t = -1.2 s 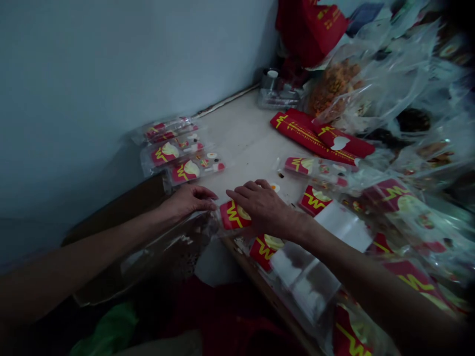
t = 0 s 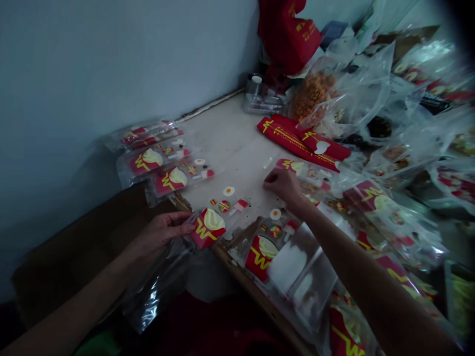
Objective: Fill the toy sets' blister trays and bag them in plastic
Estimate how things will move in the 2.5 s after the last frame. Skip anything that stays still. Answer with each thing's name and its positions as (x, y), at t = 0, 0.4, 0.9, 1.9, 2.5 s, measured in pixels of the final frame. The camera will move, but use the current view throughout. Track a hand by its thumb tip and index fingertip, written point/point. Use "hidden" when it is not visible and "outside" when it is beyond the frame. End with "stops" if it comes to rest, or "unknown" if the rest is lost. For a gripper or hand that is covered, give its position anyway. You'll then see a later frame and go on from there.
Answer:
toy fries blister tray: (217, 218) (225, 224) (222, 225) (257, 232) (263, 234)
clear plastic sleeve bag: (160, 280) (168, 280) (160, 282) (184, 210) (186, 204)
left hand: (199, 225)/(200, 216) (206, 230)/(206, 218) (200, 231)/(203, 219) (233, 225)/(228, 210) (232, 208)/(229, 206)
right hand: (268, 184)/(266, 183) (241, 196)/(243, 197) (243, 202)/(244, 191) (274, 239)/(279, 234) (276, 242)/(281, 237)

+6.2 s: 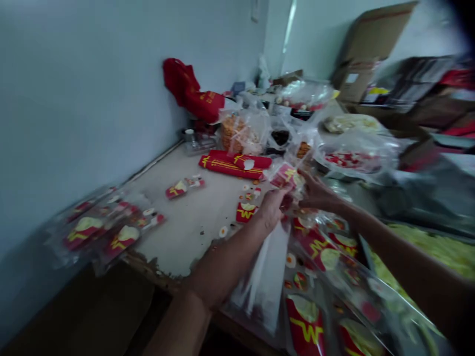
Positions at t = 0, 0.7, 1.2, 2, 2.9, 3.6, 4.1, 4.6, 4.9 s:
bagged toy fries set: (286, 178) (188, 178) (180, 173) (184, 175) stops
bagged toy fries set: (338, 272) (338, 272) (324, 251) (200, 195) stops
stack of clear plastic bags: (266, 272) (266, 272) (266, 272) (254, 256) (164, 258) (163, 257) (170, 251) (159, 272) (159, 272)
toy fries blister tray: (219, 269) (219, 269) (219, 269) (219, 269) (219, 269) (209, 269) (229, 237) (262, 219) (265, 214)
clear plastic sleeve bag: hidden hidden hidden hidden hidden hidden hidden (203, 246) (204, 262)
left hand: (288, 184)/(287, 187) (203, 191)/(198, 176) (207, 200)/(202, 184) (253, 240)/(240, 231) (171, 239)/(163, 235) (183, 217)/(180, 214) (202, 216)/(200, 216) (212, 222)/(206, 227) (218, 226)/(211, 227)
right hand: (293, 201)/(294, 169) (239, 193)/(230, 170) (328, 282)/(332, 237) (229, 200)/(221, 180) (248, 264)/(219, 246) (224, 280)/(194, 269) (234, 256)/(211, 228) (258, 239)/(247, 203) (259, 232)/(253, 194)

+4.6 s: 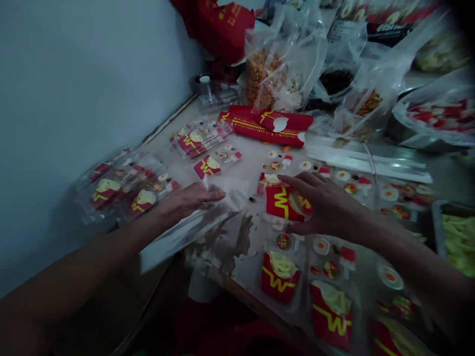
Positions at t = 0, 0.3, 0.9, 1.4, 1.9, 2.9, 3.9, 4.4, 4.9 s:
toy fries blister tray: (297, 201) (303, 196) (294, 197) (278, 212) (265, 233) (242, 254) (260, 233) (265, 240) (253, 254)
clear plastic sleeve bag: (219, 222) (220, 240) (238, 246) (216, 249) (215, 244) (203, 246) (247, 226) (259, 233) (252, 245)
left hand: (230, 197)/(223, 201) (237, 203)/(228, 202) (254, 226)/(244, 211) (244, 203)/(233, 200) (233, 219)/(234, 213) (227, 237)/(259, 208) (243, 205)/(239, 198) (241, 216)/(242, 215) (239, 229)/(240, 229)
right hand: (286, 222)/(277, 177) (289, 215)/(288, 166) (284, 209)/(286, 168) (273, 226)/(258, 190) (263, 246)/(243, 208) (242, 262)/(227, 214) (273, 261)/(293, 232) (271, 263)/(291, 228) (286, 278)/(281, 265)

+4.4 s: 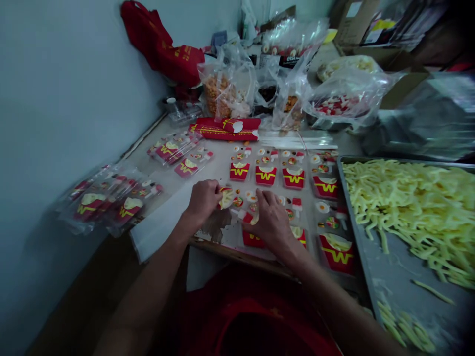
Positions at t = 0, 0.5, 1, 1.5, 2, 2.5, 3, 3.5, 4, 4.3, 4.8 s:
toy fries blister tray: (236, 202) (227, 204) (205, 206) (196, 208) (195, 207) (195, 206) (185, 205) (163, 187) (190, 153) (186, 153) (180, 153)
clear plastic sleeve bag: (234, 203) (227, 205) (207, 207) (197, 209) (196, 207) (196, 206) (187, 206) (166, 187) (191, 153) (188, 152) (183, 153)
left hand: (218, 194)/(219, 194) (217, 199)/(217, 199) (207, 204)/(207, 204) (201, 206)/(202, 206) (201, 203)/(201, 203) (199, 206)/(199, 206) (208, 212)/(210, 212) (210, 190)/(210, 190) (197, 171)/(189, 150) (193, 167)/(185, 146) (187, 196)/(180, 193)
right hand: (246, 222)/(253, 191) (249, 212)/(249, 214) (227, 205)/(232, 212) (226, 188)/(225, 188) (216, 206)/(217, 204) (203, 205)/(214, 206) (206, 207)/(214, 211) (197, 184)/(204, 187) unknown

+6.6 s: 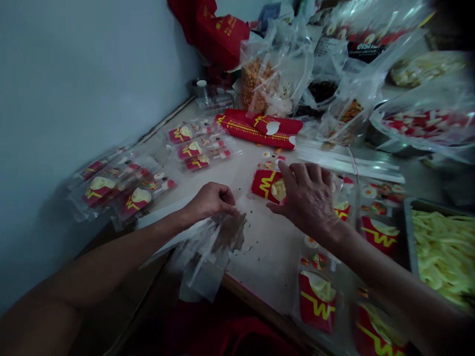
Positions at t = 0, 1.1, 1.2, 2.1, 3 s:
toy fries blister tray: (282, 188) (251, 227) (241, 237) (245, 239) (235, 239)
clear plastic sleeve bag: (209, 252) (199, 246) (197, 243) (233, 239) (234, 246)
left hand: (241, 216)/(233, 207) (227, 219)/(234, 209) (228, 224)/(241, 206) (224, 227)/(226, 223) (223, 237)/(224, 235)
right hand: (270, 200)/(276, 161) (247, 249)/(238, 208) (233, 260)/(230, 214) (250, 271)/(265, 245) (266, 260)/(266, 255)

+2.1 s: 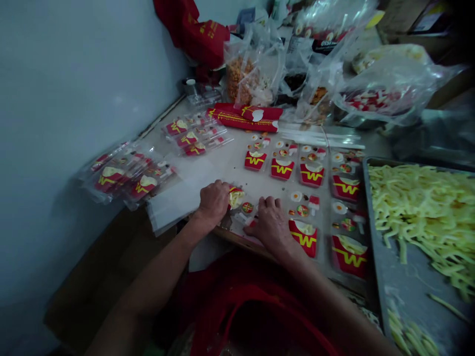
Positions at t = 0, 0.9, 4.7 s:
toy fries blister tray: (243, 205) (235, 201) (218, 189)
clear plastic sleeve bag: (234, 204) (235, 203) (219, 190)
left hand: (226, 194)/(227, 193) (225, 198)/(226, 198) (216, 192)/(217, 192)
right hand: (250, 226)/(260, 206) (260, 204)/(261, 207) (251, 86)/(248, 91)

